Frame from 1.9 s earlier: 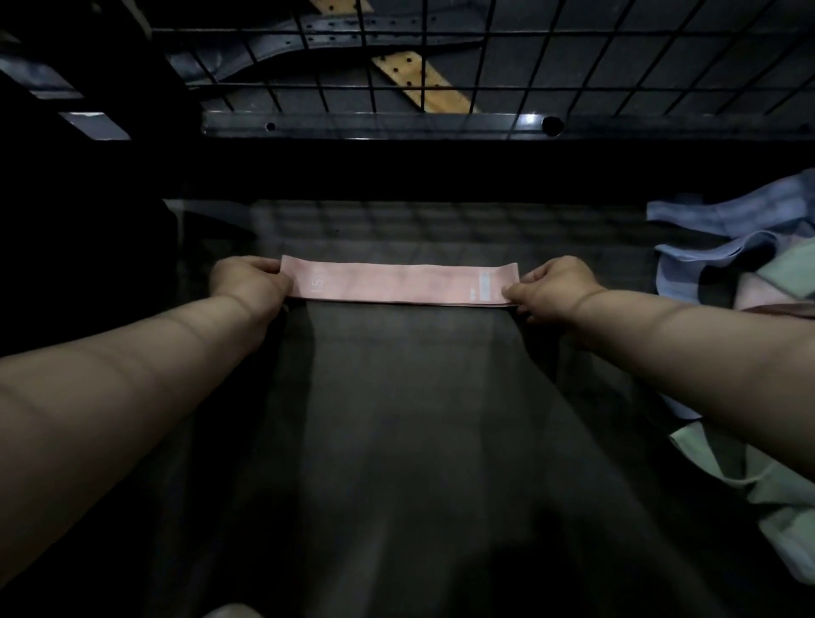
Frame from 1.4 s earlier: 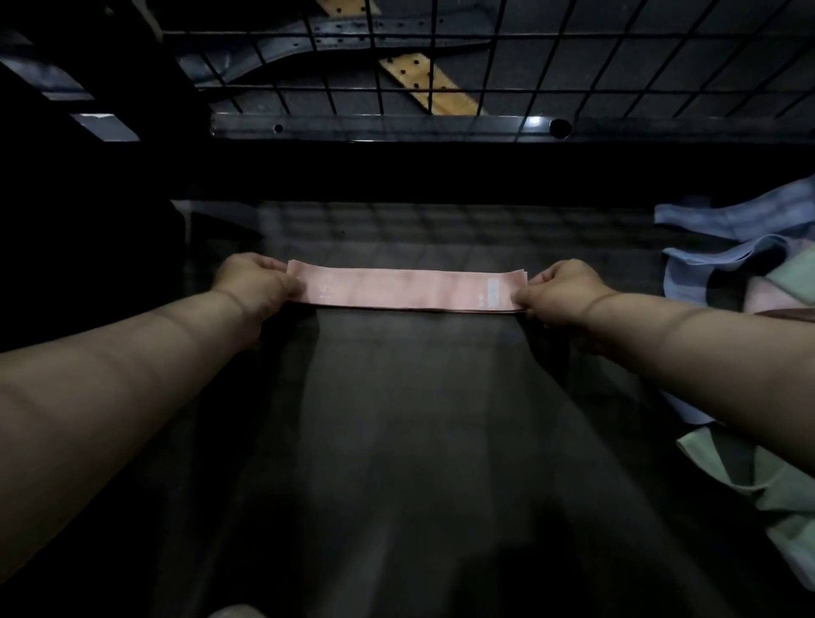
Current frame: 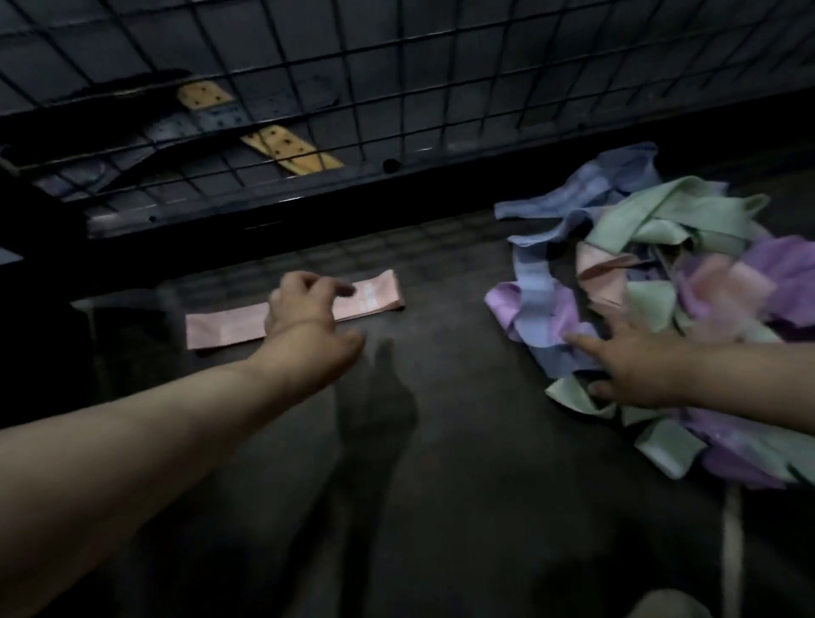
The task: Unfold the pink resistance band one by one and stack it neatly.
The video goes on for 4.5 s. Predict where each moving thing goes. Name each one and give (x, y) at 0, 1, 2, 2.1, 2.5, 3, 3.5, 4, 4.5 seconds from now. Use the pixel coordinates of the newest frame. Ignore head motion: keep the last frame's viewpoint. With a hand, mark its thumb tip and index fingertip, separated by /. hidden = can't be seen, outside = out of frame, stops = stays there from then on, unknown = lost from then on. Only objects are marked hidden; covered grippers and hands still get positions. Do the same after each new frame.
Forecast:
pink resistance band: (726, 293) hidden (764, 248) (772, 259) (800, 188) (563, 270) (466, 266) (478, 325) (441, 324)
purple resistance band: hidden hidden (628, 222) (620, 250) (602, 316) stops
left hand: (355, 326)/(351, 288) (640, 403)/(620, 355) (688, 224)/(712, 218) (673, 207)/(684, 208) (698, 296)/(701, 219) (461, 251)/(456, 245) (389, 257)/(388, 250) (448, 284)/(468, 310) (429, 284)/(438, 285)
right hand: (582, 386)/(563, 329) (731, 309)/(710, 306) (811, 195)/(782, 198) outside outside/(770, 144) (677, 172)/(652, 199) (553, 229)/(530, 197) (490, 298)/(469, 287) (449, 300)/(449, 281)

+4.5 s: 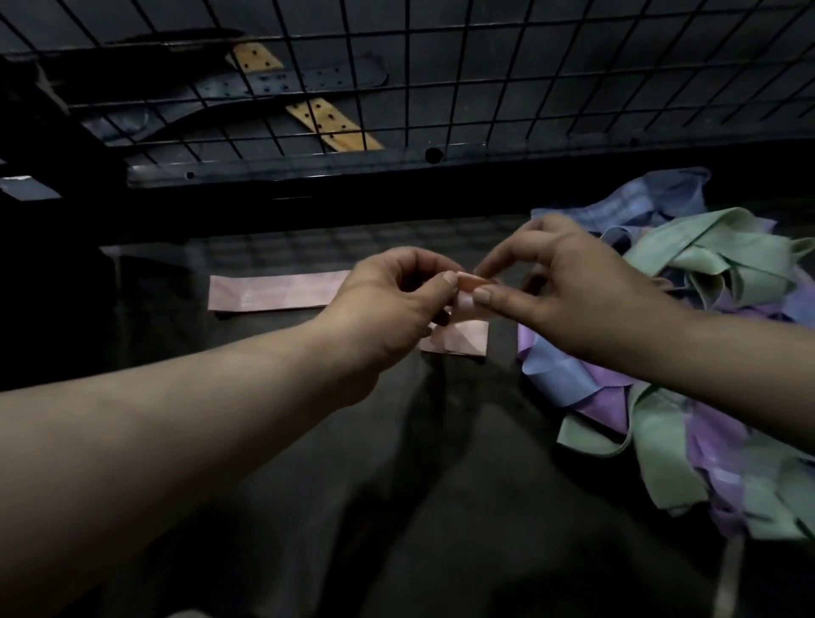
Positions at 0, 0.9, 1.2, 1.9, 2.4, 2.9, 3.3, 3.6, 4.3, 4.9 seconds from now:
pink resistance band: (461, 319) (423, 297) (323, 312) (319, 288) (318, 288) (318, 289) (312, 289) (329, 286) stops
pink resistance band: (632, 287) (632, 287) (632, 287) (632, 287) (632, 287) (632, 287) (632, 287) (632, 287) (623, 286) (677, 264)
left hand: (454, 277)/(462, 280) (375, 400)/(376, 394) (223, 343)/(202, 349) (230, 293)/(203, 279) (247, 297)/(251, 260) (219, 277)/(207, 278) (213, 282)/(195, 287) (323, 284)/(305, 262) (600, 359)/(586, 334) (701, 284)/(692, 245)
right hand: (472, 295)/(474, 277) (483, 168)/(480, 186) (438, 266)/(442, 279) (410, 268)/(428, 253) (398, 304)/(396, 268) (414, 269)/(430, 274) (408, 271)/(428, 271) (508, 330)/(511, 296) (627, 311)/(623, 295) (722, 248)/(727, 234)

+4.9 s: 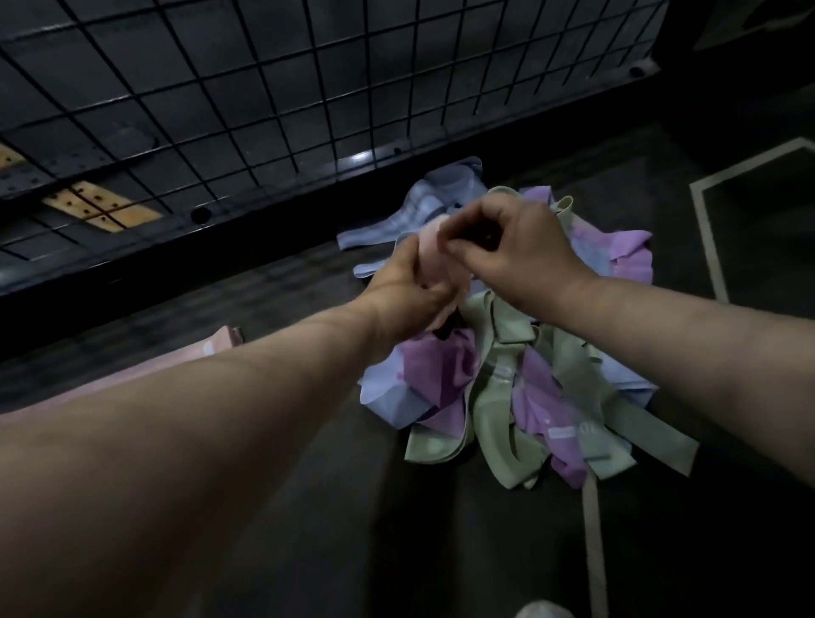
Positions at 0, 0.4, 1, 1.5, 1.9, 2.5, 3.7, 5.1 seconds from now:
pink resistance band: (439, 261) (441, 239) (430, 335) (389, 290) (339, 282) (341, 224) (241, 330) (98, 447)
left hand: (456, 276)/(443, 241) (443, 312)/(426, 278) (354, 272)/(359, 254) (395, 306)/(396, 285) (329, 268)/(330, 219) (292, 305)/(322, 299) (85, 322)/(84, 300) (8, 555)/(4, 548)
right hand: (451, 243)/(446, 229) (481, 167)/(494, 130) (457, 214)/(462, 242) (409, 261)/(398, 245) (360, 236)/(361, 226) (401, 77)/(411, 59) (391, 300)/(378, 291) (223, 341)/(215, 352)

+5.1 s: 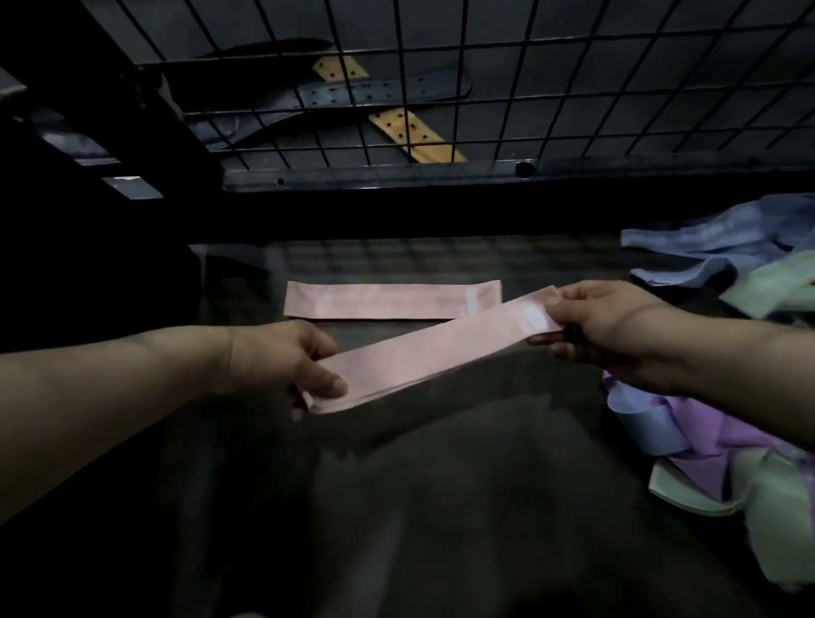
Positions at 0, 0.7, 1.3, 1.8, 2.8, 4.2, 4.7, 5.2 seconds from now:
pink resistance band: (433, 350) (398, 299) (399, 302) (404, 302) (402, 301) (378, 294) stops
purple resistance band: (713, 427) (713, 427) (713, 427) (713, 427) (713, 427) (698, 377) (760, 412) (770, 327)
blue resistance band: (647, 418) (647, 418) (647, 418) (647, 418) (647, 418) (647, 418) (703, 406) (771, 392)
left hand: (342, 406)/(334, 397) (296, 281)/(290, 281) (321, 327)/(327, 273) (316, 289)/(297, 261) (329, 314)/(332, 278) (630, 445)/(648, 397) (738, 427)/(735, 400) (793, 347)/(755, 334)
right hand: (541, 299)/(531, 307) (485, 280)/(489, 270) (469, 328)/(465, 287) (480, 287)/(504, 264) (466, 316)/(458, 283) (704, 410)/(691, 381) (808, 432)/(802, 385) outside

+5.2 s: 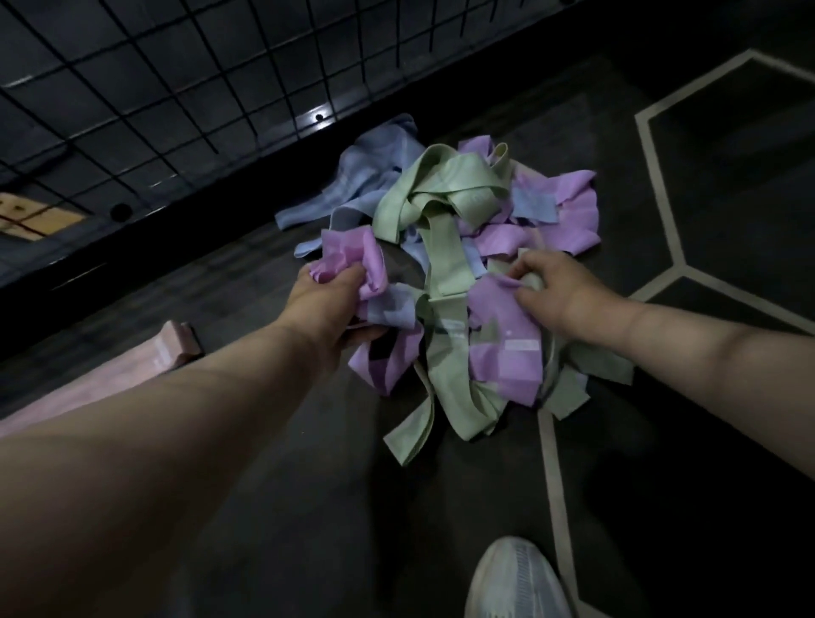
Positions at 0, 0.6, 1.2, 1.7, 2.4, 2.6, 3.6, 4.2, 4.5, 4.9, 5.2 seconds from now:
pink resistance band: (527, 175) (527, 175) (526, 241) (545, 182) (418, 202) (427, 205) (388, 215) (342, 239) (285, 268) (187, 282) (161, 325)
purple resistance band: (350, 261) (421, 289) (438, 287) (393, 319) stops
blue resistance band: (392, 306) (406, 266) (410, 266) (388, 364) stops
purple resistance band with white label: (506, 338) (518, 370) (518, 370) (518, 370) (518, 370) (518, 370) (518, 370) (518, 370) hidden hidden hidden
green resistance band: (588, 359) (481, 367) stops
left hand: (370, 270)/(362, 266) (430, 292)/(404, 273) (435, 297)/(432, 273) (442, 253)/(457, 223) (415, 260)/(435, 247) (384, 283)/(375, 272) (298, 290)/(294, 282) (248, 298)/(252, 260) (262, 314)/(250, 259) (231, 291)/(252, 286) (159, 333)/(180, 315)
right hand: (513, 287)/(509, 284) (503, 262)/(513, 240) (523, 242)/(546, 234) (568, 172)/(563, 175) (488, 65)/(481, 61) (518, 80)/(508, 71) (478, 152)/(490, 120) (436, 182)/(445, 149) (318, 249)/(320, 199) (240, 302)/(230, 250) (180, 301)/(160, 249)

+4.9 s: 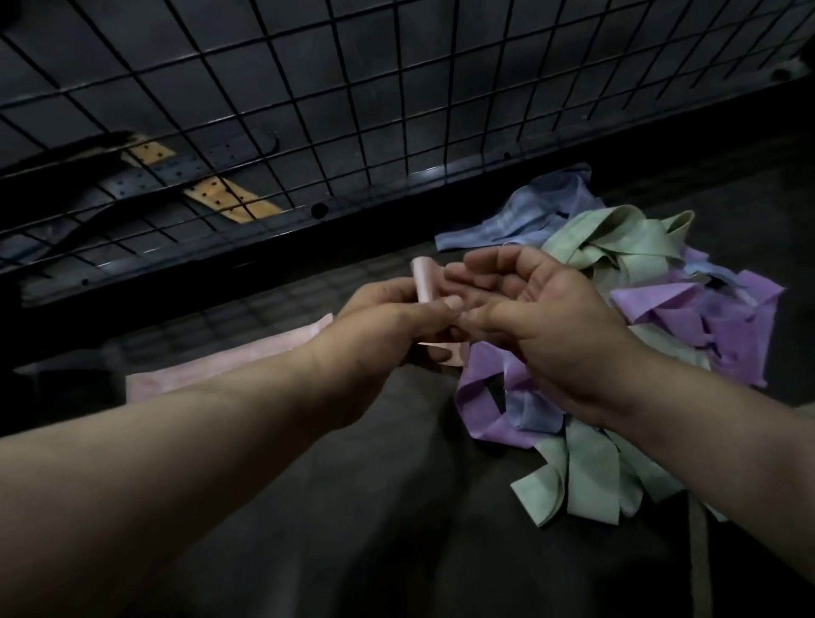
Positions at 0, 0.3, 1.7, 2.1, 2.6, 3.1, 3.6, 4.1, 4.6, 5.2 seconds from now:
pink resistance band: (433, 291) (398, 322) (169, 425) (260, 378) (255, 437) (251, 430) (225, 360) (235, 360) stops
left hand: (461, 306)/(467, 304) (382, 330)/(399, 317) (160, 411)/(178, 394) (254, 414)/(277, 389) (221, 508)/(229, 492) (149, 449)/(144, 459) (127, 381)/(121, 373) (174, 410)/(151, 341) (171, 409)/(156, 350) (127, 380)/(122, 376)
right hand: (464, 318)/(465, 268) (410, 305)/(402, 254) (170, 365)/(156, 359) (244, 340)/(240, 317) (315, 300)/(309, 304) (350, 397)/(350, 400) (319, 328)/(317, 328) (304, 368)/(298, 304) (311, 367)/(304, 315) (326, 332)/(341, 335)

